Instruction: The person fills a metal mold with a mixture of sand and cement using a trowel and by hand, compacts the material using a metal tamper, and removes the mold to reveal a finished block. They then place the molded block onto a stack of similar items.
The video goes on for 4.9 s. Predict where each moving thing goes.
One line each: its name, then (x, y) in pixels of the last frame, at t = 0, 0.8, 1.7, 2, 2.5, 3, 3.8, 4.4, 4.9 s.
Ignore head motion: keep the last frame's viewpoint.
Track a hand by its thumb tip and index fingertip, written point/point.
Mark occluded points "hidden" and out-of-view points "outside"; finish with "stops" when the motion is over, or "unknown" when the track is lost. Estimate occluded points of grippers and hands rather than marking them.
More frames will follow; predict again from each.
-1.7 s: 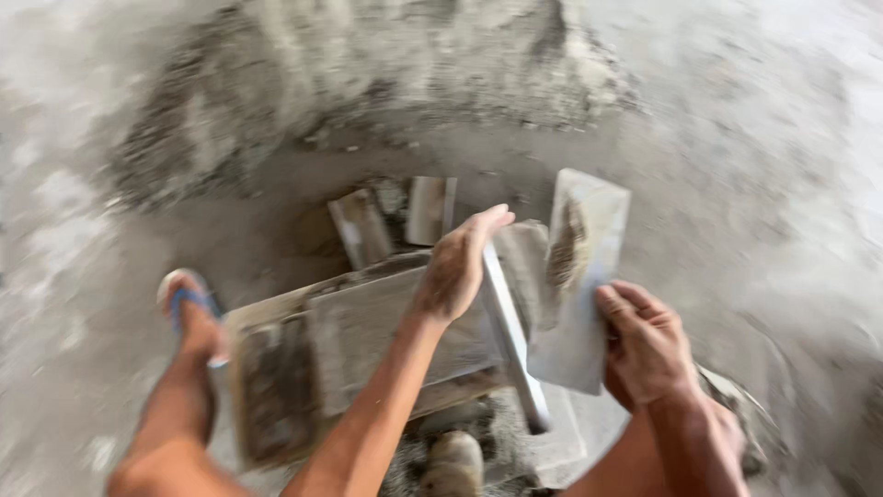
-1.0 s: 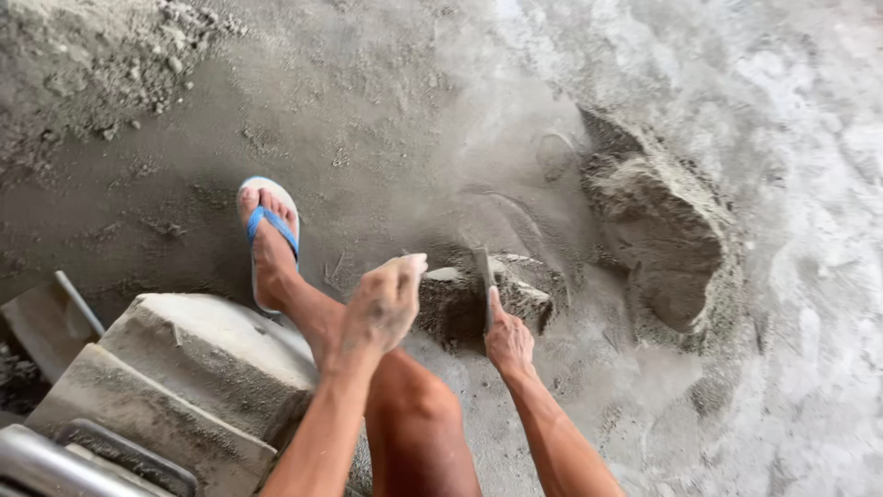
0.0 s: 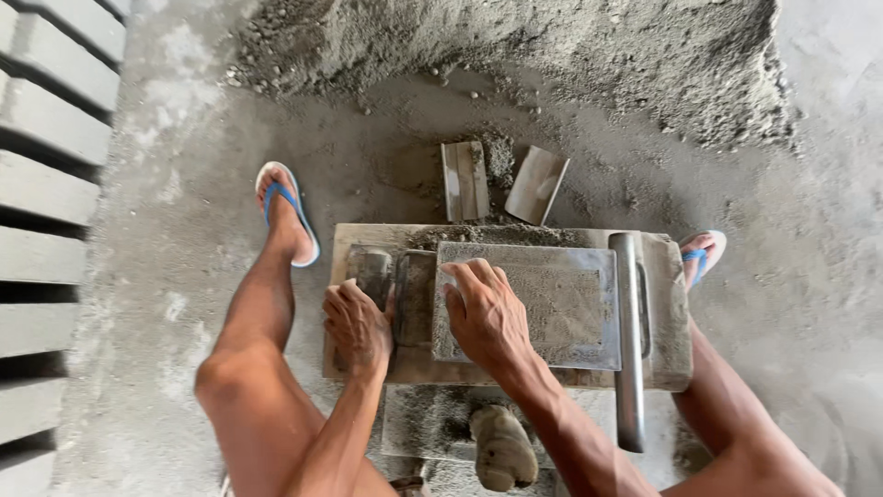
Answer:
steel tamping pipe: (628, 341) (628, 341) (684, 329) (641, 333) (558, 365) (560, 367) (566, 355) (591, 330) (549, 375)
metal press lid with raised grip: (368, 297) (552, 302) (544, 289) (528, 294) (528, 300) (528, 304) (532, 293) (523, 304) (533, 303)
left hand: (394, 292)/(354, 300) (582, 341)/(564, 288) (596, 339)/(573, 279) (523, 354)/(508, 265) (513, 359)/(498, 272) (512, 357)/(500, 275) (522, 359)/(503, 273) (513, 358)/(499, 269) (523, 362)/(498, 270)
right hand: (454, 298)/(450, 280) (657, 349)/(638, 358) (683, 318)/(670, 314) (644, 345)/(619, 346) (571, 335)/(559, 352) (549, 324)/(544, 356) (573, 344)/(563, 363) (596, 340)/(582, 355) (556, 357)/(542, 374)

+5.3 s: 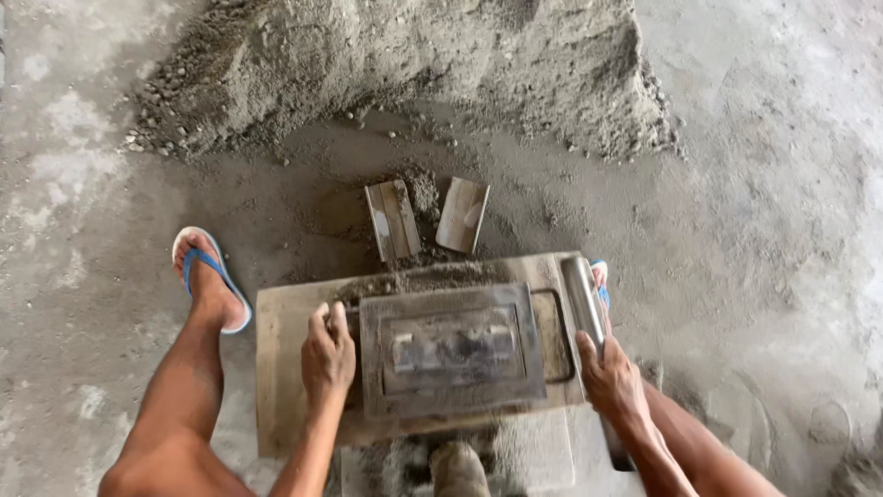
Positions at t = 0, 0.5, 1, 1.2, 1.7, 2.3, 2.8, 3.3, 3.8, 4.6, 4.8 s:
steel tamping pipe: (596, 359) (580, 330) stops
metal block mold with handles: (451, 351) (449, 345) (466, 461) outside (464, 444) (454, 470) stops
metal press lid with raised grip: (451, 348) (451, 348) (469, 466) outside outside outside outside outside outside (286, 370) (295, 370)
molded cement block: hidden hidden hidden outside (469, 495) stops
left hand: (340, 316)/(326, 314) (337, 318)/(339, 336) (391, 359)/(379, 380) (366, 480)/outside (323, 391)/(324, 389) (314, 342)/(326, 328) (281, 283)/(291, 268) outside outside (318, 373)/(274, 373) (318, 383)/(279, 383)
right hand: (582, 348)/(589, 365) (578, 332)/(585, 317) (599, 474)/(587, 465) (614, 481)/(596, 492) (556, 453)/(546, 454) (398, 428)/(381, 408) (339, 276)/(331, 251) (575, 487)/(548, 442) outside (314, 351)/(287, 311) (363, 372)/(349, 337)

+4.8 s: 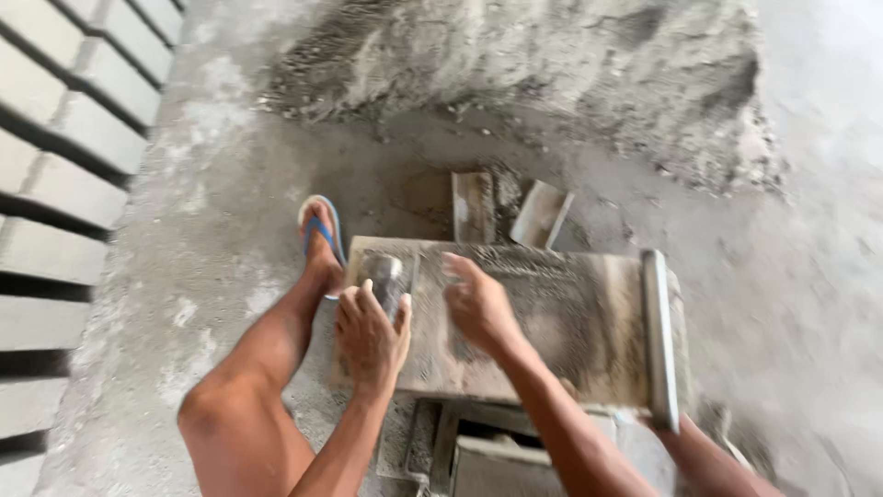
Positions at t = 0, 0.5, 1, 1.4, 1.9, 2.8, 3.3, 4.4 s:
metal press lid with raised grip: (382, 297) (409, 309) stops
molded cement block: (510, 472) (521, 485) (542, 382) hidden hidden hidden hidden outside
left hand: (407, 305)/(373, 298) (441, 422)/(464, 446) (434, 312)/(469, 322) unknown
right hand: (454, 299)/(445, 266) (630, 479)/(609, 484) (632, 340)/(595, 349) unknown

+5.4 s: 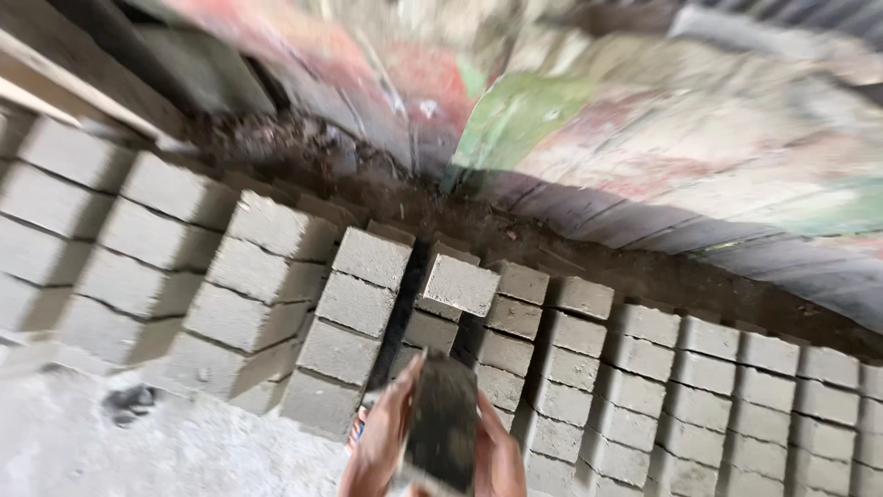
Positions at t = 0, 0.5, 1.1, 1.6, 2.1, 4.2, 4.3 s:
black rectangular base plate: (441, 421) outside outside outside outside outside outside
left hand: (415, 373)/(441, 371) outside outside outside outside unknown
right hand: (486, 418)/(473, 394) outside outside outside outside outside outside

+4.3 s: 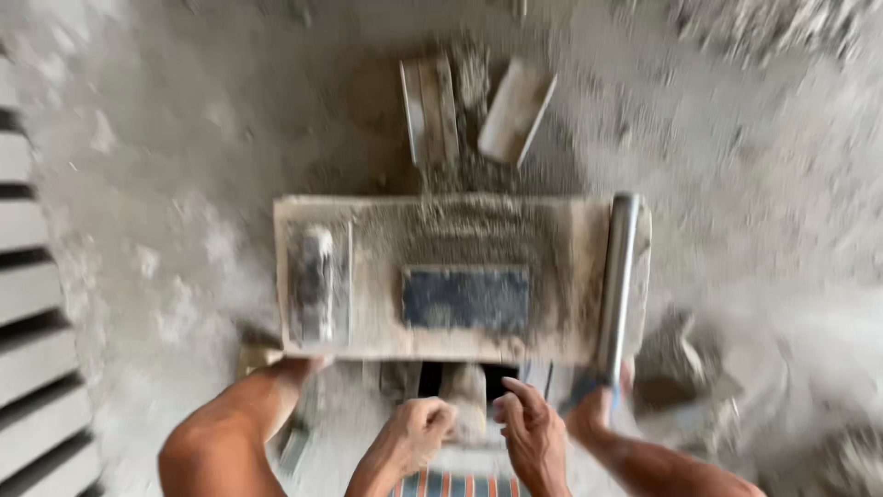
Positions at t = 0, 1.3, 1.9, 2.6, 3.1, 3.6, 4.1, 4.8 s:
metal block mold with handles: (466, 387) (468, 377) (477, 312) (484, 271) stops
ribbed rectangular hand scraper: (430, 112) (430, 112) (430, 112) (430, 112) (438, 107) outside outside outside
smooth rectangular hand scraper: (516, 112) (516, 112) (516, 112) (516, 112) (517, 103) outside outside outside
left hand: (455, 416)/(441, 443) (395, 360)/(391, 366) (336, 314)/(353, 329) (375, 143)/(374, 148) (418, 106)/(406, 102) outside outside outside
right hand: (514, 407)/(500, 392) (544, 390)/(549, 377) (607, 337)/(581, 333) (577, 138)/(577, 147) (544, 103)/(544, 111) (517, 4)/outside outside outside

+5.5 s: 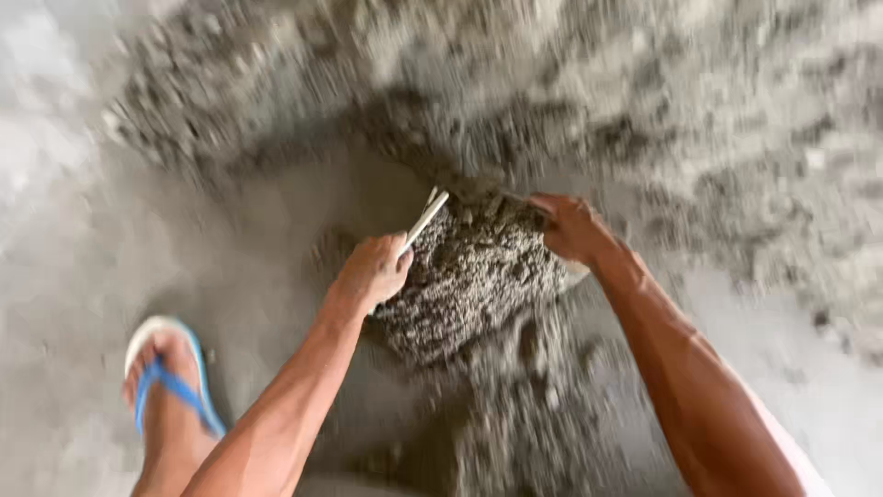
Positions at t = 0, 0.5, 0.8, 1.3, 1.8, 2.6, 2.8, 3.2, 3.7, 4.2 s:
ribbed rectangular hand scraper: (411, 242) (391, 416) (436, 402) outside hidden hidden hidden outside hidden outside
smooth rectangular hand scraper: (552, 242) (642, 449) (567, 443) outside hidden hidden hidden outside outside hidden
left hand: (413, 260)/(404, 254) (386, 422)/(384, 427) (445, 434)/(441, 410) outside outside unknown
right hand: (544, 240)/(523, 203) (666, 459)/(649, 456) (569, 464)/(577, 424) outside unknown

